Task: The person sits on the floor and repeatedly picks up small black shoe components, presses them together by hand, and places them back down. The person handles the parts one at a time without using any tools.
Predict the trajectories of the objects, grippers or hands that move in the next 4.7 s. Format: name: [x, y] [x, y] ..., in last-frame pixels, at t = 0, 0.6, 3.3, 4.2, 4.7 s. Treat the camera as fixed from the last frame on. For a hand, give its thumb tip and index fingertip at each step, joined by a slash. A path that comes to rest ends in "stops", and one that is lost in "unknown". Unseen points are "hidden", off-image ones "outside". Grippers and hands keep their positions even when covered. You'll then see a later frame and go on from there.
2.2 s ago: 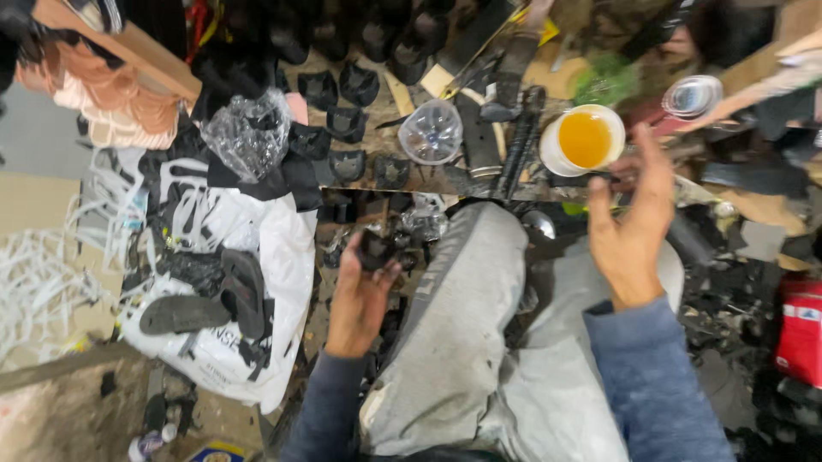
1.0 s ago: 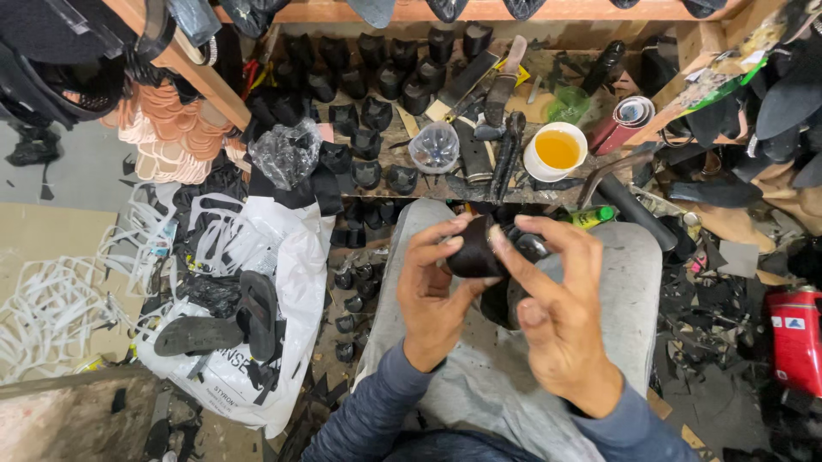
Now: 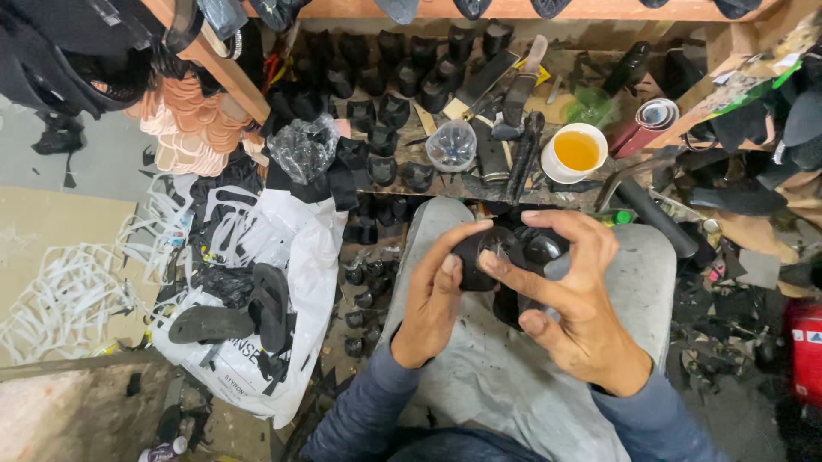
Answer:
left hand: [453, 262]/[487, 229] [442, 237]/[482, 246] [399, 329]/[371, 316] [431, 252]/[419, 233] [425, 246]/[416, 235]
right hand: [522, 312]/[491, 251] [509, 325]/[476, 265] unknown

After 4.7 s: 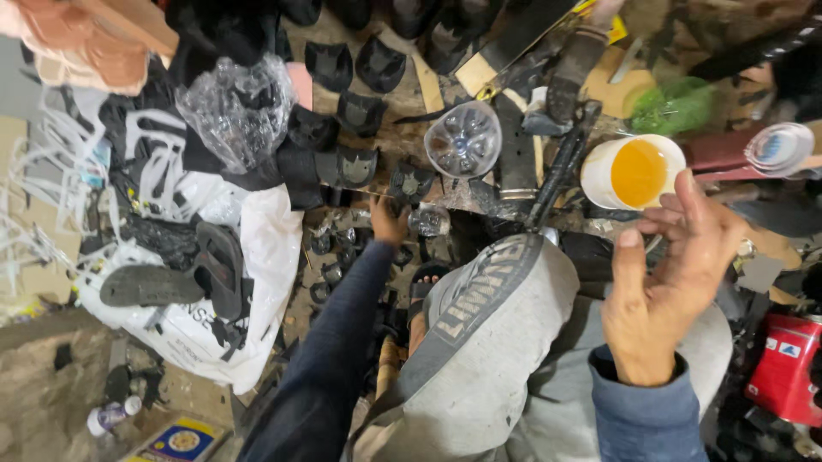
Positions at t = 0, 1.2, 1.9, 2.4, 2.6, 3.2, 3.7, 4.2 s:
black shoe heel block: hidden [508, 339] [501, 365] [492, 371] [497, 376] [484, 347] [470, 341] [468, 323]
left hand: [409, 201]/[400, 187] [509, 355]/[486, 297] [498, 386]/[488, 311] [461, 384]/[490, 296] [454, 370]/[503, 303] [442, 285]/[499, 299] [444, 275]/[476, 312] [415, 270]/[474, 270]
right hand: [626, 229]/[682, 187] outside/[564, 345] outside/[533, 363] outside/[520, 361] outside/[512, 358] [517, 455]/[495, 369] [515, 422]/[493, 358] [491, 451]/[480, 357]

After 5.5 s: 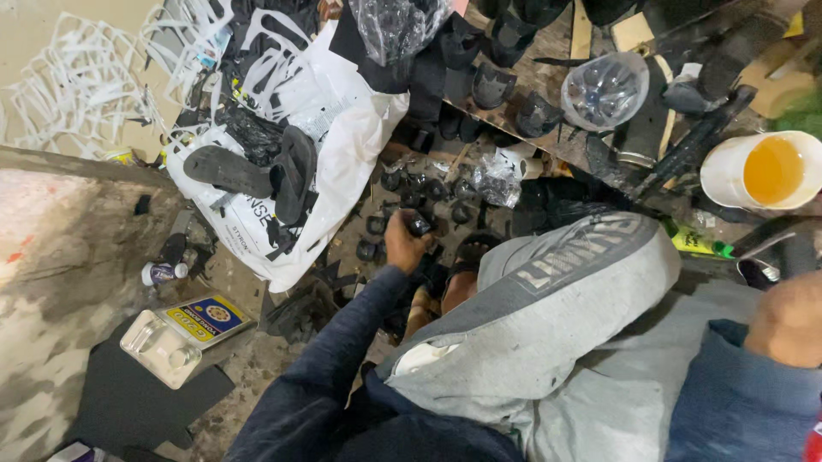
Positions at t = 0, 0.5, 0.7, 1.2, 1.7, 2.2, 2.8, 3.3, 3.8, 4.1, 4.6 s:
black shoe heel block: hidden hidden hidden hidden [432, 167] [430, 203] [575, 254] [608, 290] [601, 301] [595, 303] [576, 286]
left hand: [432, 231]/[412, 208] [450, 254]/[441, 231] [448, 249]/[438, 225] [431, 152]/[413, 146] [438, 148]/[428, 152] [435, 230]/[433, 191] [574, 295]/[564, 222] [587, 308]/[589, 276] [572, 310]/[596, 264] [567, 311]/[587, 262] [535, 259]/[589, 240]

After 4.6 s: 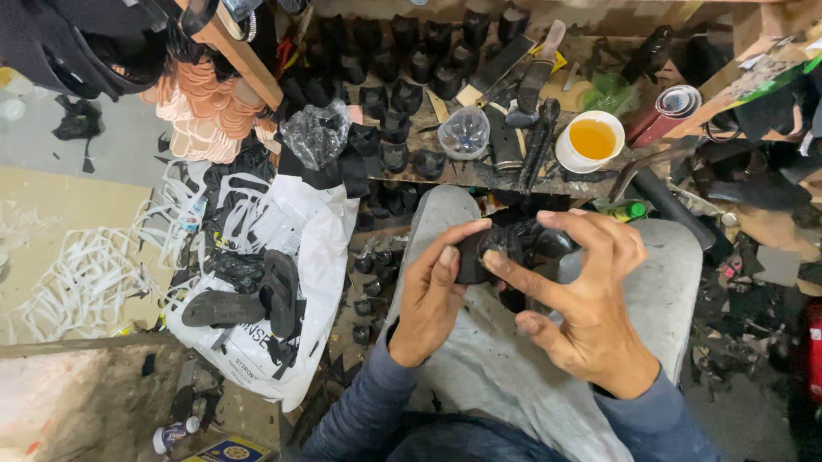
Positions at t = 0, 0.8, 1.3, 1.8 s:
black shoe heel block: [482, 255] [485, 275] [461, 246] [414, 228]
left hand: [449, 250]/[485, 226] [456, 242]/[489, 254] [426, 227]/[464, 222] [384, 236]/[413, 216]
right hand: [512, 316]/[492, 254] [498, 312]/[476, 259] [493, 307]/[480, 256] [485, 292]/[466, 240]

